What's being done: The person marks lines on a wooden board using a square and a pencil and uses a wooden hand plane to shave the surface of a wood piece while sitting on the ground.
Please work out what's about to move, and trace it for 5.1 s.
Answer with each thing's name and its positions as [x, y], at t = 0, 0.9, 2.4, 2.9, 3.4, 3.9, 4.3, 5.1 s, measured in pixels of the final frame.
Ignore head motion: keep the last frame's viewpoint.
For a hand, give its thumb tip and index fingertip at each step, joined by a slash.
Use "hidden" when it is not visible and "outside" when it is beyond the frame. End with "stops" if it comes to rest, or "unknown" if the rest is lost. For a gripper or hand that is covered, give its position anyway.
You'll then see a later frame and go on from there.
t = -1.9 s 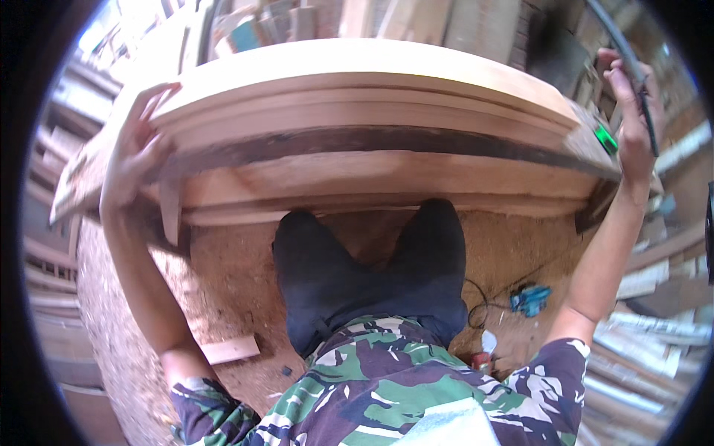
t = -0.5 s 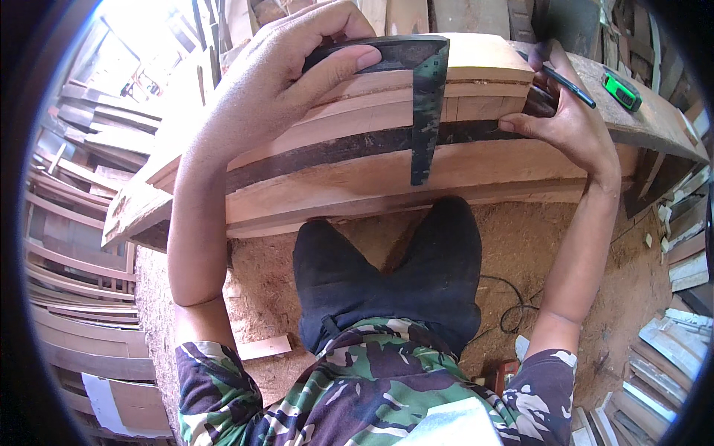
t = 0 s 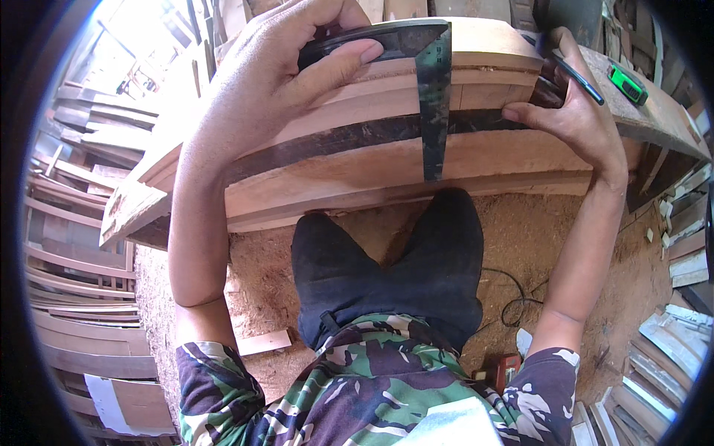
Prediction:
metal try square: [433, 58] [437, 58] [447, 57] [445, 56] [449, 57] [450, 57] [448, 58] [496, 58]
black pen: [573, 76] [545, 162] [515, 182] [514, 158] [495, 159] [487, 178] [559, 131] [592, 171]
left hand: [373, 49]/[343, 44] [376, 43]/[346, 38] [385, 46]/[356, 36] [383, 46]/[353, 37] [386, 49]/[352, 41] [396, 55]/[357, 41] [386, 49]/[353, 38] [438, 36]/[407, 24]
right hand: [504, 116]/[528, 30] [536, 154]/[547, 116] [499, 165]/[509, 150] [496, 150]/[511, 127] [486, 151]/[483, 131] [488, 165]/[481, 148] [540, 104]/[538, 75] [576, 156]/[589, 141]

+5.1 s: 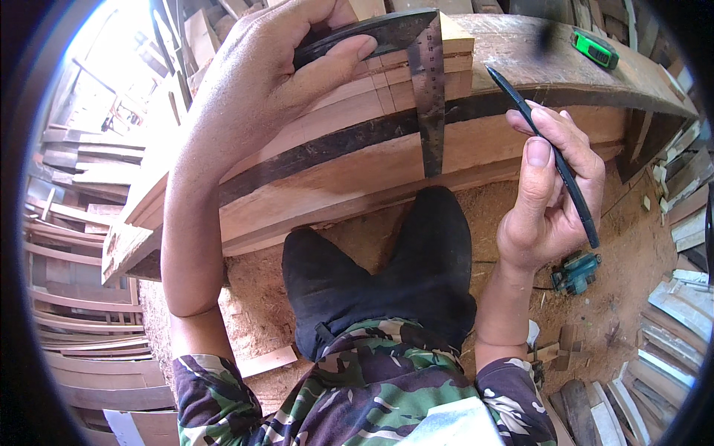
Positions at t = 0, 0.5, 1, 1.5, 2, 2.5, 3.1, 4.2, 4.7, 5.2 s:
metal try square: [424, 50] [423, 50] [424, 50] [432, 49] [442, 50] [444, 49] [445, 51] [326, 91] [237, 123] [219, 90]
black pen: [551, 151] [538, 140] [487, 146] [523, 157] [526, 158] [525, 156] [505, 132] [494, 33] [460, 23] outside
grooved light wooden board: [351, 80] [351, 80] [351, 80] [351, 80] [351, 80] [351, 80] [351, 80] [351, 80] [270, 96] [255, 85]
left hand: [357, 43]/[326, 39] [357, 44]/[328, 43] [354, 51]/[320, 49] [368, 43]/[333, 38] [386, 41]/[349, 35] [387, 39]/[350, 35] [390, 44]/[350, 34] [265, 100]/[250, 83] [196, 130]/[204, 113] [173, 94]/[171, 111]
right hand: [531, 137]/[542, 118] [515, 130]/[521, 106] [473, 148]/[469, 120] [508, 160]/[511, 127] [514, 161]/[517, 129] [509, 157]/[513, 125] [488, 138]/[488, 103] [439, 87]/[468, 12] [426, 78]/[438, 21] [398, 13]/outside

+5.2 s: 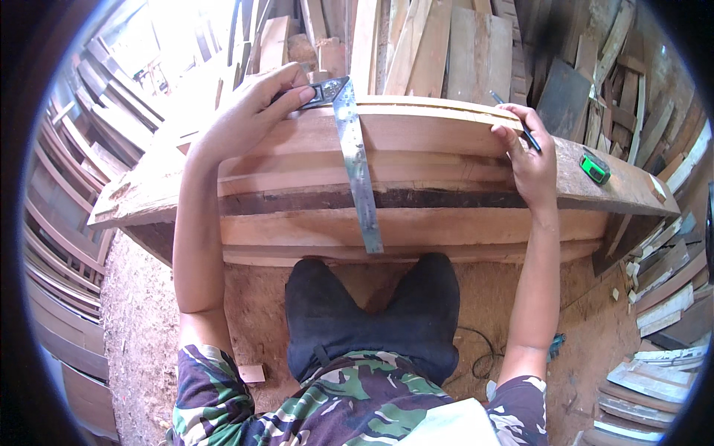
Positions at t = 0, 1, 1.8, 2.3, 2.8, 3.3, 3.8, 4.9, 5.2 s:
metal try square: [346, 114] [458, 124] [451, 125] [451, 133] [458, 134] [444, 125] [436, 136] [400, 143] [418, 149]
black pen: [520, 125] [518, 129] [524, 153] [527, 168] [532, 182] [511, 165] [509, 137] [505, 143] [514, 144]
grooved light wooden board: [370, 125] [399, 152] [378, 151] [383, 166] [386, 164] [377, 154] [359, 141] [338, 151] [338, 151]
left hand: [308, 92]/[291, 103] [425, 110]/[410, 99] [419, 108]/[394, 104] [420, 123]/[396, 109] [426, 121]/[406, 108] [418, 125]/[383, 96] [410, 148]/[381, 112] [356, 159]/[388, 123] [383, 177]/[415, 134]
right hand: [494, 127]/[501, 111] [493, 136]/[499, 116] [469, 176]/[479, 123] [478, 193]/[492, 138] [490, 177]/[518, 139] [470, 166]/[500, 130] [483, 149]/[497, 121] [471, 184]/[505, 127] [486, 160]/[509, 128]

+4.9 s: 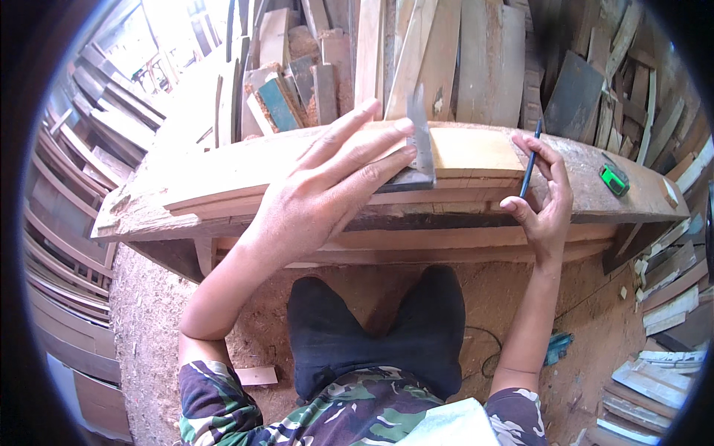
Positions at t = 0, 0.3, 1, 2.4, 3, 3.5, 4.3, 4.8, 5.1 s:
metal try square: [422, 165] [440, 170] [448, 176] [453, 177] [455, 178] [455, 178] [473, 176] [488, 176] [486, 176]
black pen: [531, 162] [540, 163] [553, 129] [536, 129] [534, 131] [531, 132] [567, 133] [564, 137] [560, 140]
left hand: [372, 181]/[408, 143] [402, 200]/[437, 152] [399, 213]/[449, 158] [417, 213]/[451, 157] [420, 207]/[454, 159] [415, 207]/[454, 161] [423, 199]/[470, 156] [439, 199]/[488, 158] [435, 199]/[488, 158]
right hand: [495, 207]/[530, 140] [511, 181]/[535, 143] [561, 119]/[538, 117] [525, 123]/[507, 130] [518, 126]/[502, 135] [512, 128]/[498, 134] [556, 125]/[543, 131] [548, 132]/[535, 137] [538, 136]/[529, 139]

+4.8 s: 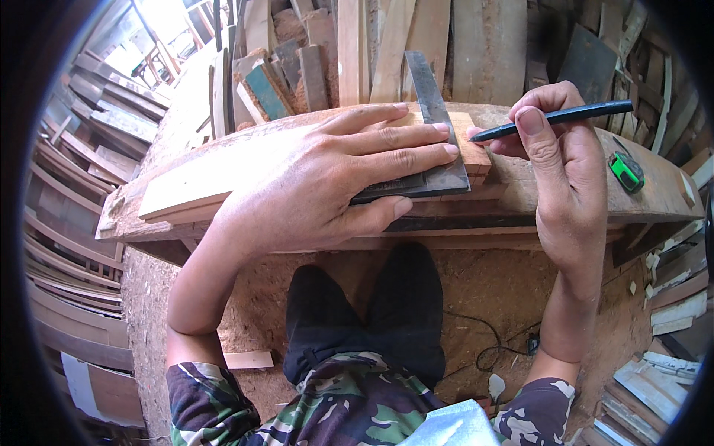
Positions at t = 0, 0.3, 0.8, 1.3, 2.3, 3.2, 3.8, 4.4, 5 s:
metal try square: [448, 171] [446, 170] [447, 171] [457, 169] [463, 170] [339, 117] [284, 56] [333, 27] [392, 150]
black pen: [551, 118] [544, 122] [540, 142] [579, 130] [517, 100] [491, 153] [526, 146] [595, 156] [577, 244]
grooved light wooden board: [307, 147] [307, 147] [307, 147] [307, 147] [307, 147] [320, 156] [296, 178] [306, 186] [306, 186]
left hand: [386, 201]/[449, 148] [382, 200]/[448, 147] [383, 200]/[448, 147] [400, 193]/[458, 145] [408, 195]/[464, 146] [296, 150]/[291, 125] [246, 92]/[243, 100] [266, 79]/[280, 74] [346, 144]/[310, 128]
right hand: [525, 112]/[510, 118] [509, 117]/[501, 121] [495, 135]/[493, 145] [554, 121]/[539, 127] [491, 96]/[488, 103] [457, 181]/[472, 141] [475, 155]/[494, 119] [591, 148]/[573, 104] [579, 248]/[583, 175]

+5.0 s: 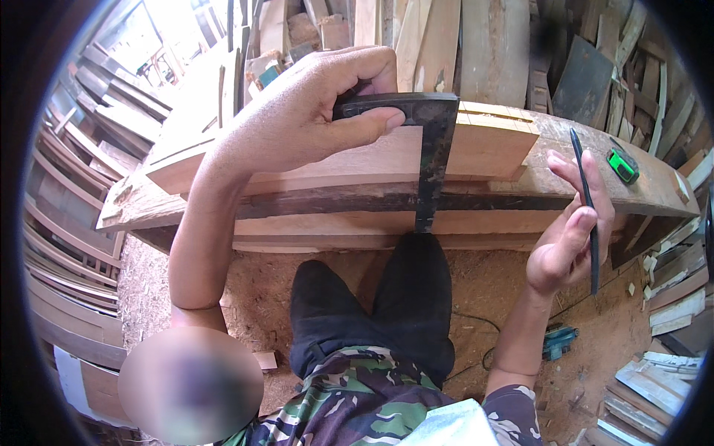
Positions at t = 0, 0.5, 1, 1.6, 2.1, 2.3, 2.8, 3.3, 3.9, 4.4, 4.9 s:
metal try square: [438, 127] [443, 124] [445, 124] [447, 123] [444, 134] [451, 133] [460, 132] [457, 132] [486, 136] [502, 138] [503, 137]
black pen: [589, 210] [496, 215] [485, 207] [565, 180] [543, 168] [543, 168] [559, 226] [491, 219] [553, 222] [533, 224] [529, 221]
left hand: [400, 119]/[364, 104] [403, 121]/[368, 107] [404, 123]/[366, 108] [403, 119]/[364, 108] [401, 126]/[367, 111] [408, 126]/[374, 110] [414, 124]/[376, 114] [406, 124]/[373, 113] [444, 123]/[414, 111] [464, 126]/[432, 112] [461, 124]/[429, 110]
right hand: [591, 212]/[589, 154] [489, 209]/[491, 171] [477, 196]/[481, 175] [543, 174]/[552, 146] [488, 192]/[516, 138] [493, 188]/[521, 139] [552, 234]/[570, 178] [486, 213]/[493, 199] [543, 222]/[566, 199] [520, 222]/[539, 203] [512, 219]/[528, 201]

